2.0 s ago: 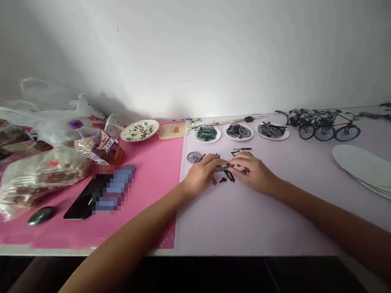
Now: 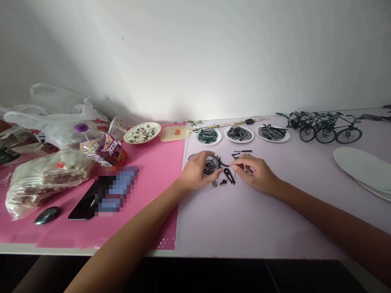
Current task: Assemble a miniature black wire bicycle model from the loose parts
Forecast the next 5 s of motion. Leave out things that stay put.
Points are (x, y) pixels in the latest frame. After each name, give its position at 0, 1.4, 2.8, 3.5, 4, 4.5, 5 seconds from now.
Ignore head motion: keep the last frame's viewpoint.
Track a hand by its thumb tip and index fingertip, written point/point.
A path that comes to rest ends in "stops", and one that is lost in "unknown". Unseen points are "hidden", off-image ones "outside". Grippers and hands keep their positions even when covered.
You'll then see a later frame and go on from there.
miniature black spoked wheel: (211, 165) hidden hidden hidden (177, 154) stops
miniature black spoked wheel: (194, 159) (194, 159) (192, 160) (192, 157) (191, 155) (188, 144) (213, 165)
small black axle pin: (225, 165) hidden hidden (239, 163) (239, 162) (234, 162) (229, 162)
left hand: (220, 171)/(214, 156) (186, 157)/(192, 155) (189, 158)/(195, 156) (193, 162)/(195, 152) (196, 161)/(197, 152) (191, 149)/(196, 148) (217, 170)/(221, 163)
right hand: (234, 167)/(230, 168) (229, 173)/(223, 168) (243, 158)/(236, 157) (239, 162)/(236, 160) (238, 162)/(236, 161) (238, 160)/(237, 155) (234, 165)/(233, 164)

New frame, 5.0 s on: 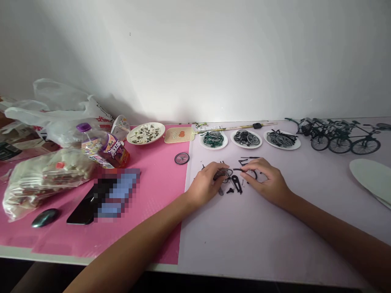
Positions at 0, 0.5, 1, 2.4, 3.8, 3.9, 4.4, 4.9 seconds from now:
miniature black spoked wheel: (223, 174) (226, 177) (228, 178) (223, 178) (213, 166) (213, 166) (211, 168) (220, 175)
left hand: (224, 177)/(229, 169) (230, 181)/(232, 177) (230, 182)/(237, 175) (229, 180)/(234, 176) (218, 165)/(216, 160) (218, 164)/(216, 159) (219, 165)/(216, 160) (229, 176)/(227, 172)
right hand: (242, 173)/(241, 172) (242, 176)/(241, 175) (240, 180)/(239, 179) (246, 171)/(243, 170) (248, 169)/(246, 170) (249, 168)/(246, 165) (249, 168)/(246, 166) (238, 180)/(239, 176)

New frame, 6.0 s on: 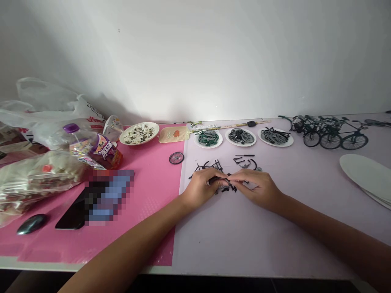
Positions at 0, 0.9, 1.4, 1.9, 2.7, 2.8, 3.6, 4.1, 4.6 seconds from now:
miniature black spoked wheel: (219, 181) (218, 180) (222, 179) (229, 183) (227, 185) (226, 183) (195, 161) (195, 162) (199, 165)
left hand: (230, 182)/(228, 180) (227, 181)/(225, 170) (228, 181)/(229, 171) (237, 199)/(232, 173) (235, 203)/(231, 175) (234, 200)/(229, 172) (200, 161)/(200, 160) (201, 161)/(201, 165) (207, 164)/(204, 161)
right hand: (233, 182)/(227, 182) (239, 174)/(235, 174) (232, 181)/(229, 168) (235, 176)/(233, 166) (240, 172)/(235, 168) (243, 167)/(239, 166) (253, 157)/(249, 157) (253, 158)/(248, 156) (253, 161)/(256, 164)

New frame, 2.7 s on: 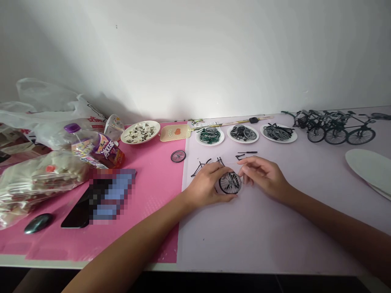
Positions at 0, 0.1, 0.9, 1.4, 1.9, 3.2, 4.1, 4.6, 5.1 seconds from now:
miniature black spoked wheel: (230, 182) (229, 180) (197, 159) (197, 160) (201, 163) (227, 173) (228, 177) (228, 177) (226, 175)
left hand: (238, 200)/(234, 172) (237, 197)/(231, 169) (202, 158)/(202, 158) (203, 158)/(203, 163) (209, 162)/(206, 159) (238, 190)/(235, 159) (238, 193)/(236, 166) (238, 191)/(235, 168) (235, 189)/(230, 166)
right hand: (243, 169)/(237, 165) (246, 164)/(242, 163) (256, 153)/(252, 153) (256, 155)/(250, 152) (256, 157)/(259, 160) (239, 169)/(239, 166) (235, 177)/(234, 174) (234, 178)/(234, 170) (236, 180)/(232, 169)

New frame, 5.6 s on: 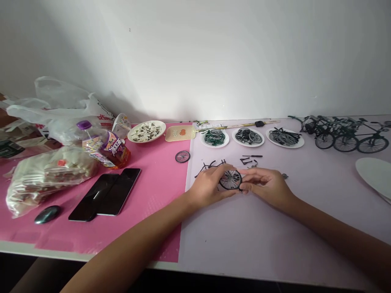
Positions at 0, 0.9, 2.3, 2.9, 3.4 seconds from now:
miniature black spoked wheel: (230, 179) (230, 178) (220, 168) (181, 153) (181, 154)
left hand: (240, 194)/(235, 171) (239, 194)/(233, 168) (228, 178)/(223, 158) (188, 157)/(181, 150) (189, 155)/(185, 149)
right hand: (238, 185)/(236, 174) (239, 183)/(235, 171) (245, 173)/(241, 165) (248, 171)/(242, 168) (248, 170)/(243, 168)

